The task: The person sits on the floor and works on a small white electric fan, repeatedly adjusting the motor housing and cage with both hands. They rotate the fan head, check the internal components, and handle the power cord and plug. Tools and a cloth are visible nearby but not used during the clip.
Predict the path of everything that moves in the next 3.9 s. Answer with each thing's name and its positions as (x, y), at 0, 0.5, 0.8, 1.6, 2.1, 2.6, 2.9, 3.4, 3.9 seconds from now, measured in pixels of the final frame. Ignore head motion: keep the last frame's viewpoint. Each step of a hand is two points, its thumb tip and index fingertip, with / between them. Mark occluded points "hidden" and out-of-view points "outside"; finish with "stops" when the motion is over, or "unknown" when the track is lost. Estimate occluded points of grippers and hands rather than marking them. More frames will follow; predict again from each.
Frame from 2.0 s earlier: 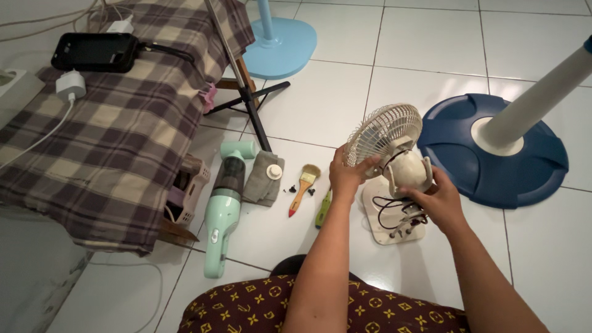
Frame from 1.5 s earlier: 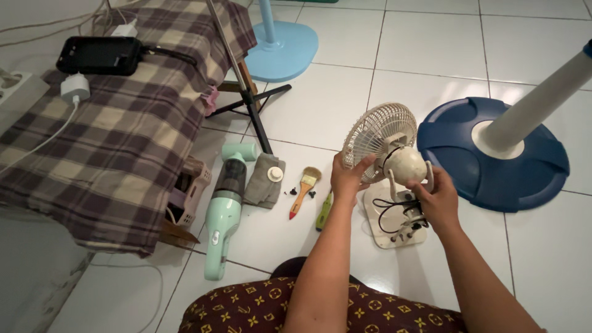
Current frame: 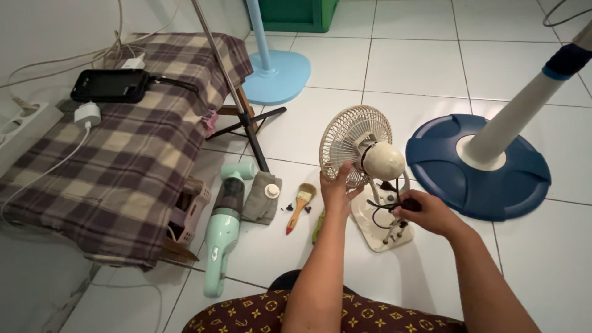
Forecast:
small white fan head with cage and motor: (363, 150) (364, 151) (363, 151) (373, 155) (379, 159) (380, 164) (377, 170) (369, 172) (366, 176)
white fan base with bracket: (383, 218) (383, 218) (383, 218) (383, 218) (391, 233) (396, 237) (399, 241) (397, 238) (395, 245)
black power cord with plug: (391, 205) (395, 205) (399, 204) (381, 208) (390, 207) (400, 211) (404, 211) (407, 211) (402, 214)
left hand: (349, 164)/(335, 162) (350, 164)/(335, 162) (349, 164)/(335, 162) (360, 168)/(346, 168) (366, 172)/(353, 171) (369, 178)/(356, 176) (367, 186)/(351, 186) (361, 190)/(340, 192) (360, 193)/(337, 196)
right hand: (396, 213)/(400, 206) (399, 215)/(403, 205) (403, 214)/(402, 203) (387, 214)/(381, 205) (392, 215)/(386, 204) (404, 208)/(406, 198) (408, 215)/(411, 195) (413, 212)/(415, 201) (385, 206)/(395, 207)

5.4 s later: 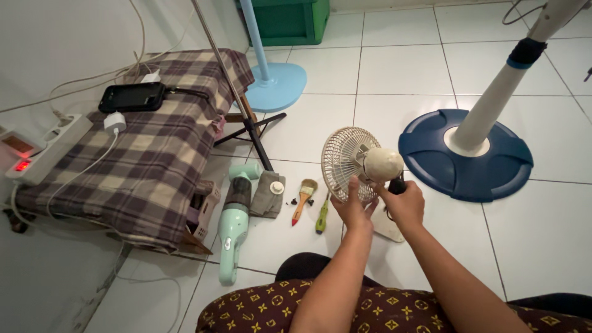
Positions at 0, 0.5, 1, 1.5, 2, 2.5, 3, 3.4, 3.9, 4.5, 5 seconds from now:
small white fan head with cage and motor: (361, 163) (356, 165) (351, 164) (349, 163) (349, 165) (347, 163) (350, 164) (351, 165) (349, 164) (344, 164) (342, 162)
white fan base with bracket: (388, 220) (387, 220) (385, 215) (382, 213) (385, 208) (385, 209) (379, 208) (380, 206) (379, 205) (376, 207) (384, 204)
black power cord with plug: (397, 185) (394, 182) (395, 180) (393, 182) (397, 179) (387, 188) (391, 181) (397, 173) (397, 171) (385, 182) (383, 180)
left hand: (355, 178)/(339, 182) (351, 179)/(334, 187) (347, 178)/(329, 188) (344, 177)/(327, 187) (344, 177)/(326, 187) (342, 177)/(325, 186) (345, 177)/(326, 187) (346, 177)/(328, 187) (345, 177)/(327, 187) (339, 178)/(325, 186) (337, 177)/(324, 183)
right hand: (374, 187)/(395, 196) (373, 184)/(392, 182) (386, 187)/(394, 179) (376, 191)/(388, 184) (389, 187)/(392, 179) (376, 190)/(395, 189) (387, 187)/(392, 180) (394, 187)/(395, 183) (386, 194)/(388, 181) (382, 189)/(387, 176) (380, 180)/(390, 158)

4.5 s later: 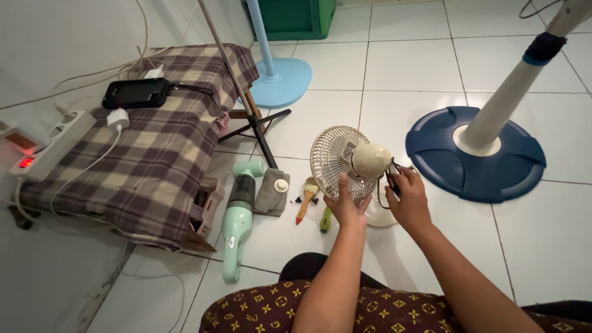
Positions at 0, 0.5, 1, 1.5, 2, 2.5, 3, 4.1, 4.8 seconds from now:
right hand: (388, 188)/(393, 175) (386, 179)/(396, 157) (383, 161)/(392, 165) (387, 158)/(392, 170) (385, 161)/(391, 168) (388, 163)/(391, 158) (390, 163)/(398, 164) stops

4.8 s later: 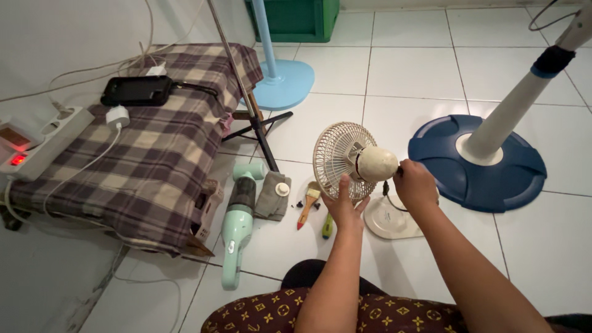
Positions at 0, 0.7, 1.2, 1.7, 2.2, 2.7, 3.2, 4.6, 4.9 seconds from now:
black power cord with plug: (391, 190) (403, 190) (407, 188) (408, 184) (401, 186) (394, 191) (415, 183) (406, 186) (401, 179)
right hand: (397, 171)/(401, 168) (407, 174)/(416, 165) (406, 179)/(407, 180) (424, 167)/(422, 167) (417, 171)/(416, 174) (384, 194)/(404, 195) (432, 184)/(432, 177) (400, 170)/(404, 174) (397, 165)/(408, 161)

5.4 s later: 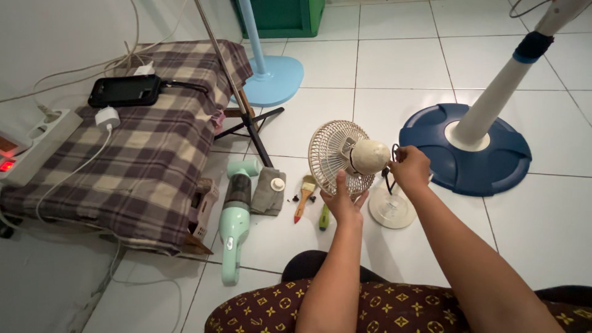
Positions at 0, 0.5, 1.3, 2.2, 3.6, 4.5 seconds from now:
small white fan head with cage and motor: (348, 157) (342, 157) (331, 160) (338, 158) (356, 154) (340, 150)
white fan base with bracket: (392, 201) (386, 204) (391, 195) (391, 195) (394, 203) (402, 184)
black power cord with plug: (390, 169) (384, 164) (374, 170) (375, 174) (391, 176) (380, 155)
left hand: (343, 173)/(325, 180) (337, 173)/(322, 179) (327, 174)/(313, 185) (332, 173)/(318, 179) (346, 169)/(334, 169) (334, 165)/(319, 172)
right hand: (389, 163)/(399, 154) (381, 166)/(385, 148) (371, 182)/(374, 160) (388, 165)/(390, 168) (403, 157)/(407, 157) (384, 140)/(400, 134)

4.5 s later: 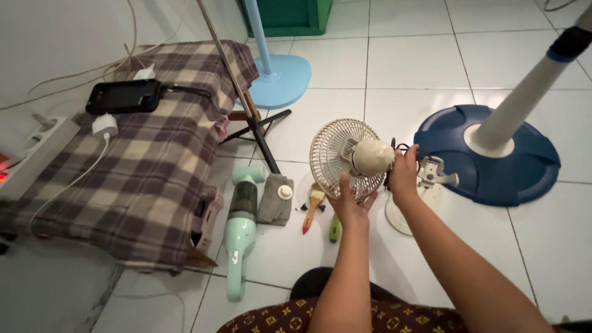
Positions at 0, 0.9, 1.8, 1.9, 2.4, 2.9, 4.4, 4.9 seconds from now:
small white fan head with cage and motor: (352, 158) (353, 154) (363, 153) (365, 154) (377, 159) (383, 174) (381, 203) (386, 206)
white fan base with bracket: (418, 195) (429, 186) (420, 195) (422, 197) (437, 203) stops
black power cord with plug: (394, 163) (408, 158) (428, 185) stops
left hand: (345, 176)/(329, 181) (351, 167)/(327, 177) (360, 162)/(336, 166) (363, 164)/(338, 166) (378, 172)/(353, 167) (381, 197)/(352, 179) (394, 238)/(385, 197) (386, 217)/(370, 184)
right hand: (399, 147)/(416, 140) (380, 181)/(400, 155) (446, 175)/(427, 160) (449, 176)/(433, 160) (389, 165)/(395, 147) (384, 196)/(404, 177) (399, 218)/(394, 206) (402, 205)/(400, 196)

